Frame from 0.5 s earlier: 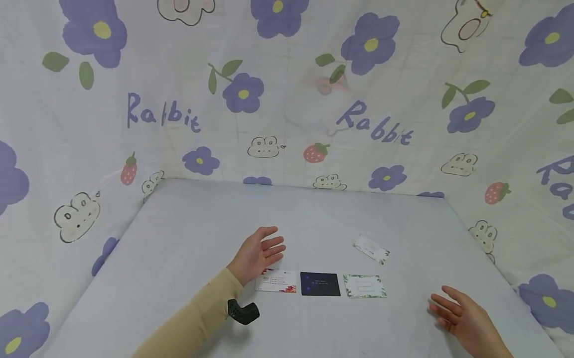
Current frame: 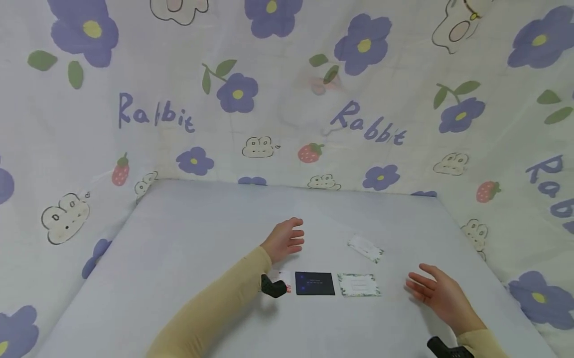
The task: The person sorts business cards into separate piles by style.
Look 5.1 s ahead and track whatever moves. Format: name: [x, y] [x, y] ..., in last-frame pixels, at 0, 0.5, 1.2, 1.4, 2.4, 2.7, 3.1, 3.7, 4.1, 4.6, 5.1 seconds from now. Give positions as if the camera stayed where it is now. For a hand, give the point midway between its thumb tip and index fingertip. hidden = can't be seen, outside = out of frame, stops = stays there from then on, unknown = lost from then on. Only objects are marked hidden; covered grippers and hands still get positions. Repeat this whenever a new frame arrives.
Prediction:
white business card with leafy corners: [366, 249] [366, 249] [366, 249] [366, 248] [368, 247] [368, 248] [368, 257] [361, 272] [356, 279] stops
left hand: [305, 218] [335, 216] [358, 221] [356, 221] [353, 215] [351, 218] [348, 227] [338, 243] [330, 253] [331, 253] [336, 253]
right hand: [415, 255] [400, 241] [390, 238] [390, 238] [394, 238] [394, 239] [390, 241] [384, 250] [379, 255] stops

